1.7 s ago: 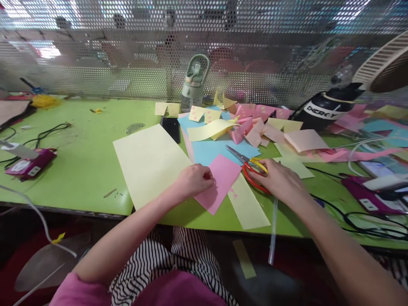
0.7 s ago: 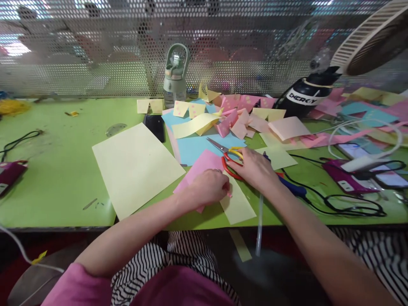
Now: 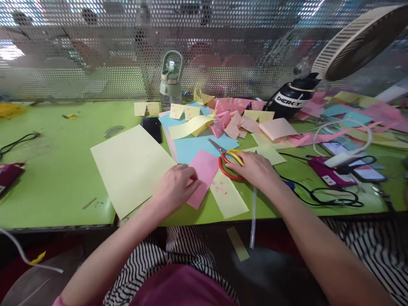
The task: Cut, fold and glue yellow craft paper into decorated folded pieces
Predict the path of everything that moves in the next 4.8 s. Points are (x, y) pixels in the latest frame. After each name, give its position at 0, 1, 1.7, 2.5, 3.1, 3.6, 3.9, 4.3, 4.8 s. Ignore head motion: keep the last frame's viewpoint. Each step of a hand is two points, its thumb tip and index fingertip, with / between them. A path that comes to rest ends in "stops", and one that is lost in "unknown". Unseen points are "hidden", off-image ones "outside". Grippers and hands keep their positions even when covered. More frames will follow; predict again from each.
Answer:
red and yellow handled scissors: (226, 158) hidden (262, 181) (260, 182) (242, 199) (247, 206) stops
tiny pink paper piece: hidden hidden hidden (233, 196) (228, 200) (213, 181) (211, 182) stops
left hand: (197, 179)/(193, 182) (218, 176)/(215, 181) (215, 177)/(215, 179) (233, 188)/(230, 188) (227, 203)/(226, 188) (214, 181)/(205, 167) (211, 185)/(211, 170) (210, 183)/(211, 174) (211, 184)/(211, 175)

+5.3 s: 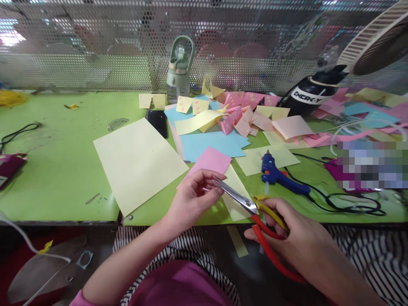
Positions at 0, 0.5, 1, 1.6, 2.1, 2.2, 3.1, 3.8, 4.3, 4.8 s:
red and yellow handled scissors: (259, 212) (261, 218) (260, 216) (270, 213) (262, 216) (258, 217) (258, 217) (275, 215) (284, 221) (288, 228)
left hand: (226, 188)/(223, 179) (221, 187)/(217, 172) (225, 189)/(221, 174) (225, 188)/(218, 176) (219, 187)/(215, 176) (219, 192)/(216, 177) (223, 194)/(220, 181) (217, 184)/(217, 179) (236, 181)/(236, 184) (237, 194)/(236, 197)
right hand: (242, 222)/(255, 206) (247, 227)/(256, 209) (248, 227)/(254, 209) (255, 223)/(263, 214) (249, 228)/(256, 208) (245, 227)/(254, 209) (244, 229)/(253, 213) (261, 221)/(265, 212) (268, 229)/(276, 222) (274, 236)/(285, 232)

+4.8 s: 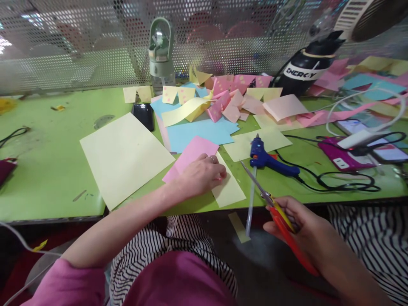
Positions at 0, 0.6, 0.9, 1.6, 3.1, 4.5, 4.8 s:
red and yellow handled scissors: (273, 208) (271, 188) (233, 178) (225, 179) (246, 208) stops
tiny pink paper piece: hidden (229, 182) (216, 179) (208, 186) (208, 181) stops
left hand: (223, 180)/(223, 182) (231, 178)/(222, 175) (212, 174)/(211, 171) (206, 186)/(205, 171) (210, 178)/(207, 180) stops
right hand: (258, 218)/(270, 213) (239, 201)/(259, 186) (208, 192)/(230, 176) (205, 187)/(219, 177) (234, 222)/(246, 200) stops

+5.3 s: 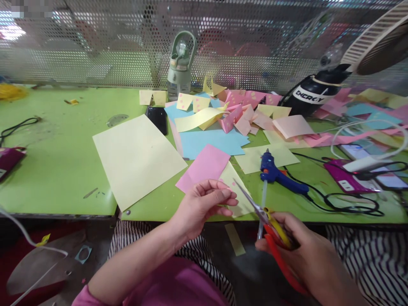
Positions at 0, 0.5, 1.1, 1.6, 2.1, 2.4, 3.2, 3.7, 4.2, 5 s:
red and yellow handled scissors: (268, 224) (283, 219) (296, 228) (262, 173) (242, 152) stops
large yellow paper sheet: (138, 158) (138, 158) (138, 158) (138, 158) (140, 157) (140, 155) (139, 158) (146, 177) (121, 203) (142, 200)
tiny pink paper piece: (232, 193) (236, 185) hidden hidden hidden hidden hidden hidden hidden hidden
left hand: (233, 189)/(228, 190) (236, 184)/(234, 186) (231, 172)/(237, 174) (208, 208)/(211, 194) (161, 196)/(164, 180) (139, 193)/(140, 177) (130, 198)/(134, 191) (156, 239)/(159, 218) (83, 263)/(109, 214) (76, 183)/(96, 160)
right hand: (253, 235)/(264, 225) (266, 227)/(274, 220) (276, 233)/(286, 228) (259, 180)/(271, 174) (238, 156)/(246, 152) (239, 155)/(245, 150) (175, 199)/(176, 179) (186, 196)/(172, 195) (186, 194)/(171, 195) (191, 173)/(177, 167)

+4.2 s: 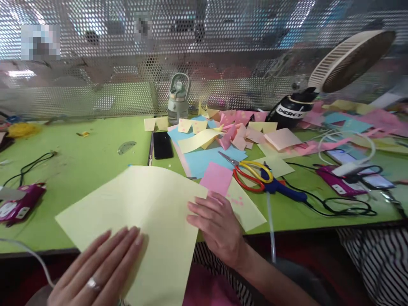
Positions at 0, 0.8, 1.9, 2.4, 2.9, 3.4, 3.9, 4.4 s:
large yellow paper sheet: (143, 229) (162, 225) (160, 202) (160, 203) (157, 204) stops
left hand: (125, 293)/(141, 243) (112, 217)/(130, 197) (145, 217)/(140, 227) (143, 215)/(138, 222) (142, 215)/(136, 220) (144, 207)/(136, 215) (144, 208)/(135, 218) (139, 210)/(163, 190)
right hand: (201, 216)/(190, 219) (203, 195)/(192, 192) (210, 209)/(218, 213) (214, 213)/(220, 215) stops

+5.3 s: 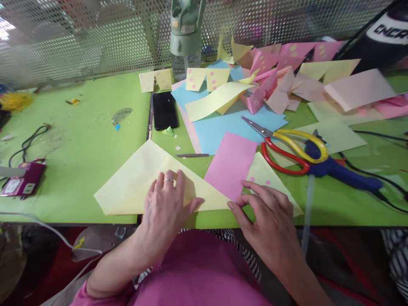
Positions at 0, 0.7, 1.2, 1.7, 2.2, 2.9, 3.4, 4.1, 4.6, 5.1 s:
large yellow paper sheet: (156, 182) (156, 183) (156, 183) (154, 182) (161, 182) (162, 181) (169, 191) (169, 189) (169, 189) (160, 188)
left hand: (196, 195)/(180, 174) (205, 198)/(181, 174) (206, 199)/(181, 172) (195, 203)/(177, 172) (192, 228)/(192, 203) (180, 231)/(171, 202) (176, 232)/(189, 219) (178, 222)/(191, 213) (182, 218)/(195, 210) (169, 222)/(179, 211)
right hand: (233, 199)/(239, 206) (244, 207)/(239, 202) (213, 223)/(214, 202) (213, 218)/(213, 195) (211, 223)/(215, 201) (211, 225)/(220, 207) (225, 229)/(223, 215) (270, 218)/(269, 190) (271, 196)/(271, 184) (284, 179)/(276, 171)

